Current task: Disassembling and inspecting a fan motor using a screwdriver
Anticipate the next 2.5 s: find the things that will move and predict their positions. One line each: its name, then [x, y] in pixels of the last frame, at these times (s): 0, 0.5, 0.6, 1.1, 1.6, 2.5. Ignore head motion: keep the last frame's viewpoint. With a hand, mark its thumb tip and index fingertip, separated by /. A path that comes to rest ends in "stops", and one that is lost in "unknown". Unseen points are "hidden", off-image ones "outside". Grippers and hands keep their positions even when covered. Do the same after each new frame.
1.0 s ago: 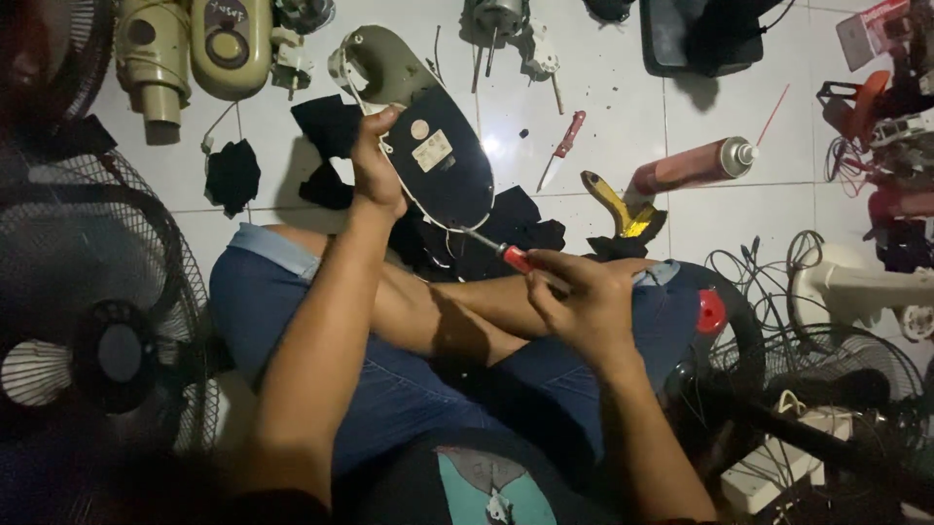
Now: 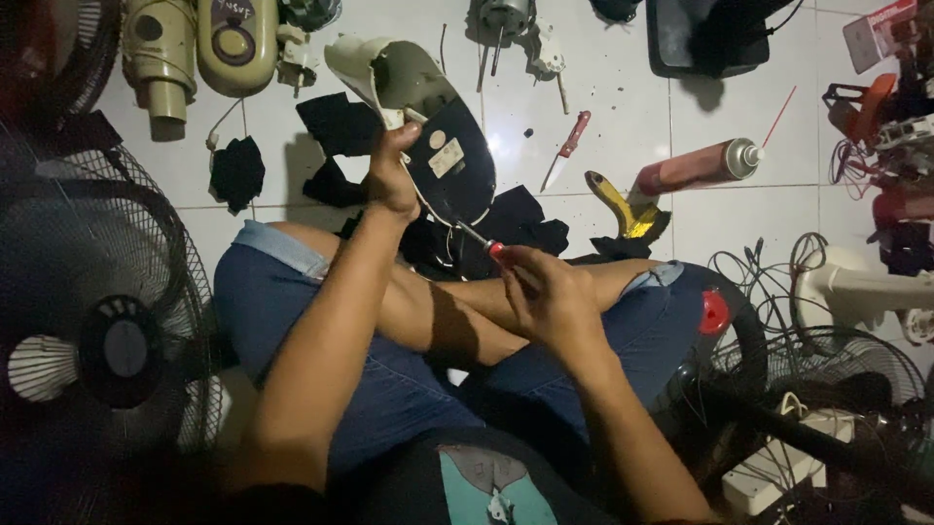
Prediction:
right hand: [502, 273]/[500, 255] [511, 264]/[530, 227] [507, 264]/[540, 225] [537, 253]/[529, 218] [516, 264]/[541, 210] [510, 292]/[509, 238]

